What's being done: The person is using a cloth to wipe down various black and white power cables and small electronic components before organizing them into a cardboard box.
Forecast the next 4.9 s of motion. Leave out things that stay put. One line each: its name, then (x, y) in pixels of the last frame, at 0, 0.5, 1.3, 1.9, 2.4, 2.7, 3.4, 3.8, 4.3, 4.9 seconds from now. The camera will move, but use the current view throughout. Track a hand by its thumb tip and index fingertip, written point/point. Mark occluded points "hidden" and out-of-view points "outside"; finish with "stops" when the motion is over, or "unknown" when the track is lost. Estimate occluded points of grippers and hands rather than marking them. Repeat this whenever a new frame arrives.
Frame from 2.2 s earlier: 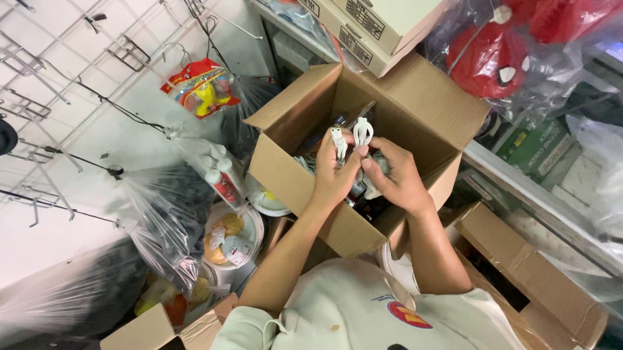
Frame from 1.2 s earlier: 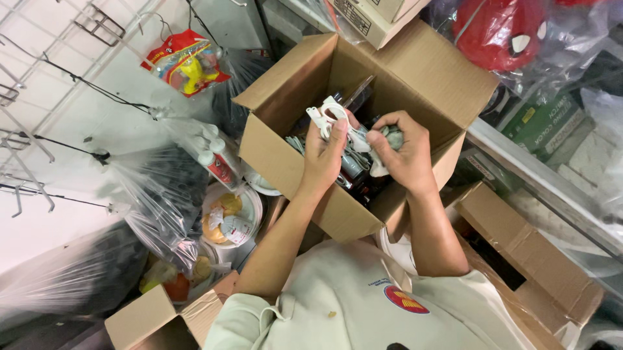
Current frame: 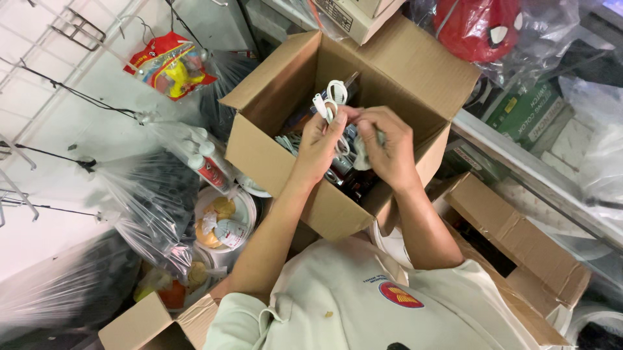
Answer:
pale green wiping cloth: (366, 150) (380, 126) (400, 120) (406, 113) (397, 116) (385, 113) (358, 125) (374, 126) (379, 119) (343, 168)
bundled white power cable: (338, 107) (362, 110) (374, 122) (374, 117) (373, 111) (373, 94) (349, 90) (344, 120) (335, 114) (274, 149)
bundled white power cable: (326, 113) (354, 104) (363, 109) (354, 109) (356, 105) (353, 105) (321, 91) (321, 92) (318, 103) (268, 122)
left hand: (343, 113)/(355, 114) (365, 138)/(366, 127) (374, 138)/(372, 129) (362, 137)/(361, 129) (367, 138)/(367, 123) (364, 134)/(364, 119) (343, 112)/(352, 101) (336, 108)/(342, 105) (351, 121)/(351, 120) (300, 149)/(304, 125)
right hand: (360, 123)/(360, 116) (371, 115)/(380, 105) (399, 106)/(410, 93) (412, 96)/(417, 87) (392, 105)/(414, 89) (373, 121)/(391, 106) (348, 127)/(358, 102) (358, 130)/(370, 104) (377, 113)/(384, 85) (325, 157)/(320, 131)

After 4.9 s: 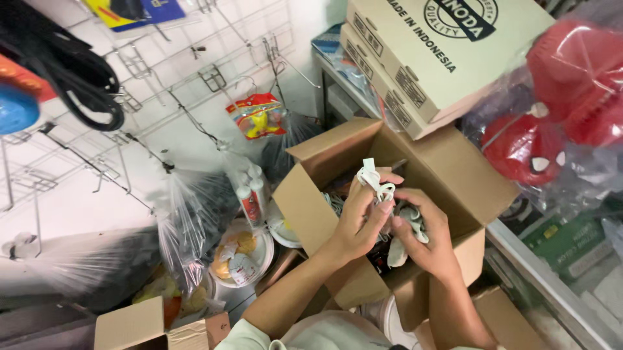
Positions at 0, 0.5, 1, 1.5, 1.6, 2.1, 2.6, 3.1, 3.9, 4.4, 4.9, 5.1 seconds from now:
pale green wiping cloth: (407, 231) (345, 209) (272, 222) (164, 218) (155, 223) outside outside outside outside (17, 213) (189, 158) (210, 159)
bundled white power cable: (385, 192) (326, 165) (223, 173) (72, 194) (46, 199) outside hidden hidden outside outside outside hidden
bundled white power cable: (369, 176) (298, 158) (190, 183) (67, 232) (42, 243) outside outside outside outside (4, 194) (144, 162) (176, 165)
left hand: (388, 202)/(393, 187) (324, 187)/(319, 155) (235, 201)/(154, 170) (99, 224)/(90, 194) (69, 231)/(62, 203) outside outside outside outside outside/(26, 203) (159, 185)/(161, 165) (182, 187)/(194, 174)
right hand: (394, 218)/(397, 196) (331, 201)/(328, 179) (251, 204)/(238, 190) (136, 228)/(127, 206) (130, 236)/(119, 210) outside outside outside outside outside (157, 149)/(163, 145) (182, 108)/(194, 136)

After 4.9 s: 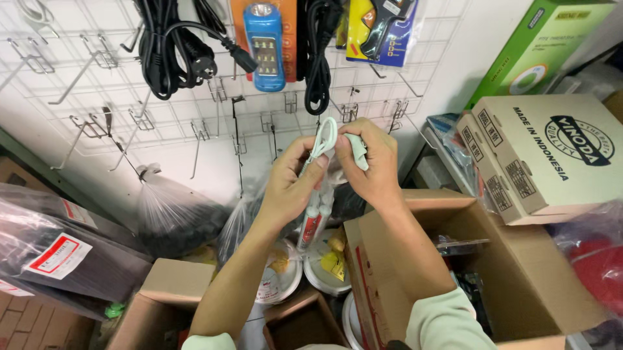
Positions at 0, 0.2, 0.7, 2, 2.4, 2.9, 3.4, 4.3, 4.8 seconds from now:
pale green wiping cloth: (355, 153) (367, 160) (322, 170) (324, 197) (327, 196) (327, 211) (325, 202) (297, 198) (223, 126)
bundled white power cable: (323, 142) (340, 155) (308, 128) (304, 165) (299, 165) (304, 165) (312, 156) (268, 130) (177, 54)
left hand: (324, 162)/(329, 150) (337, 171)/(345, 167) (309, 141)/(318, 143) (306, 164)/(316, 171) (295, 162)/(312, 165) (302, 159)/(312, 164) (314, 166)/(315, 164) (273, 141)/(289, 134) (182, 76)/(193, 52)
right hand: (339, 137)/(343, 137) (375, 118)/(363, 140) (315, 178)/(319, 158) (332, 188)/(329, 177) (334, 191)/(338, 178) (323, 203)/(325, 194) (312, 204)/(324, 191) (295, 181)/(296, 164) (206, 119)/(213, 81)

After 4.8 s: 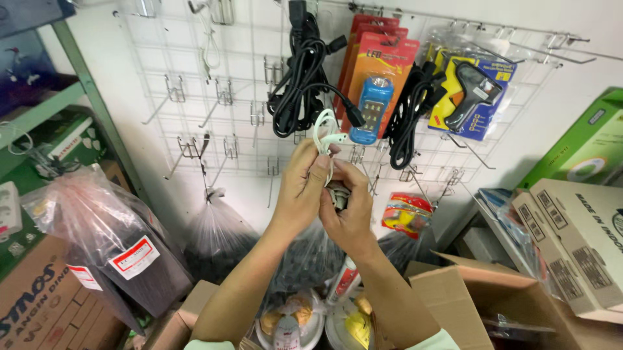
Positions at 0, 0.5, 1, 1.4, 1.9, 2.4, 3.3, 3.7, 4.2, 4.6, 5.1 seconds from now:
pale green wiping cloth: (338, 195) (276, 106) (245, 57) (306, 122) (419, 221) outside outside outside outside outside outside
bundled white power cable: (327, 141) (254, 33) outside (224, 29) hidden hidden hidden hidden hidden hidden hidden
bundled white power cable: hidden hidden hidden hidden hidden outside outside outside (518, 323) (538, 344) (531, 346)
left hand: (324, 156)/(330, 138) (276, 112)/(258, 60) (249, 61)/(227, 11) (291, 134)/(285, 97) (363, 241)/(408, 195) (514, 339)/(530, 327) (514, 346)/(517, 336) (518, 337)/(521, 332) (530, 335)/(538, 346) (534, 348)/outside outside
right hand: (322, 187)/(340, 160) (265, 99)/(271, 62) (238, 55)/(236, 16) (298, 112)/(298, 102) (401, 234)/(420, 209) outside outside outside outside outside outside/(566, 347)

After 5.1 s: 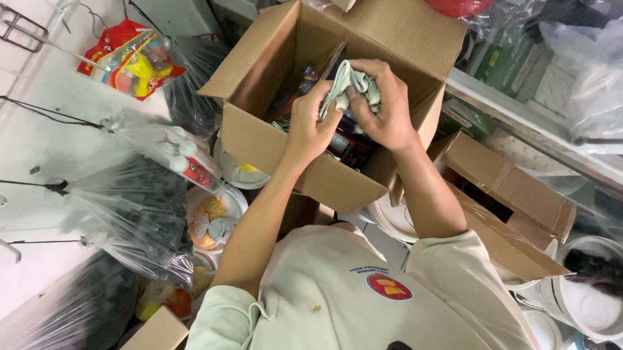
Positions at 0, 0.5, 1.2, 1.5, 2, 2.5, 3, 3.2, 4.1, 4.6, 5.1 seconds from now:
pale green wiping cloth: (362, 89) (414, 75) (363, 99) (390, 79) (400, 78) (399, 83) (378, 88) (405, 81) (391, 87) (406, 84) (387, 93)
bundled white power cable: (337, 87) (355, 97) (340, 93) (340, 75) (334, 75) (359, 89) (354, 90) (355, 80) (360, 95) (367, 90) (361, 93)
left hand: (339, 102)/(342, 90) (352, 108)/(349, 102) (343, 105)/(338, 94) (349, 94)/(326, 68) (338, 98)/(333, 77) (350, 104)/(347, 99) (349, 105)/(346, 99) (346, 100)/(342, 96) (352, 107)/(350, 97) stops
right hand: (355, 89)/(358, 65) (421, 62)/(428, 46) (357, 92)/(363, 75) (388, 65)/(395, 56) (407, 75)/(416, 50) (420, 62)/(415, 53) (385, 74)/(388, 57) (413, 68)/(420, 46) (396, 66)/(401, 55) (415, 65)/(420, 52) (383, 86)/(379, 76)

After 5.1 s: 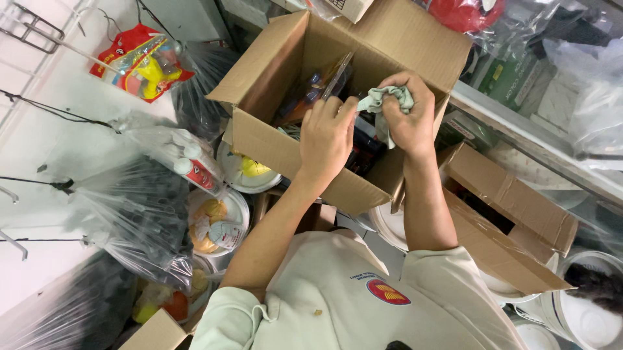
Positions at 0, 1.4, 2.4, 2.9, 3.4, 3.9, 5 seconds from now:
pale green wiping cloth: (391, 103) (403, 95) (380, 98) (382, 105) (368, 105) (360, 111) (399, 94)
bundled white power cable: (366, 103) (353, 99) (354, 97) (352, 96) (353, 91) (346, 91) (356, 90)
left hand: (355, 113)/(355, 103) (345, 106)/(341, 121) (349, 106)/(349, 106) (350, 109)/(344, 103) (346, 111)/(344, 104) (337, 106)/(338, 103) (347, 107)/(343, 101)
right hand: (388, 96)/(384, 86) (418, 78)/(411, 65) (372, 99)/(382, 84) (380, 101)/(384, 81) (361, 106)/(363, 94) (353, 114)/(352, 101) (397, 86)/(399, 78)

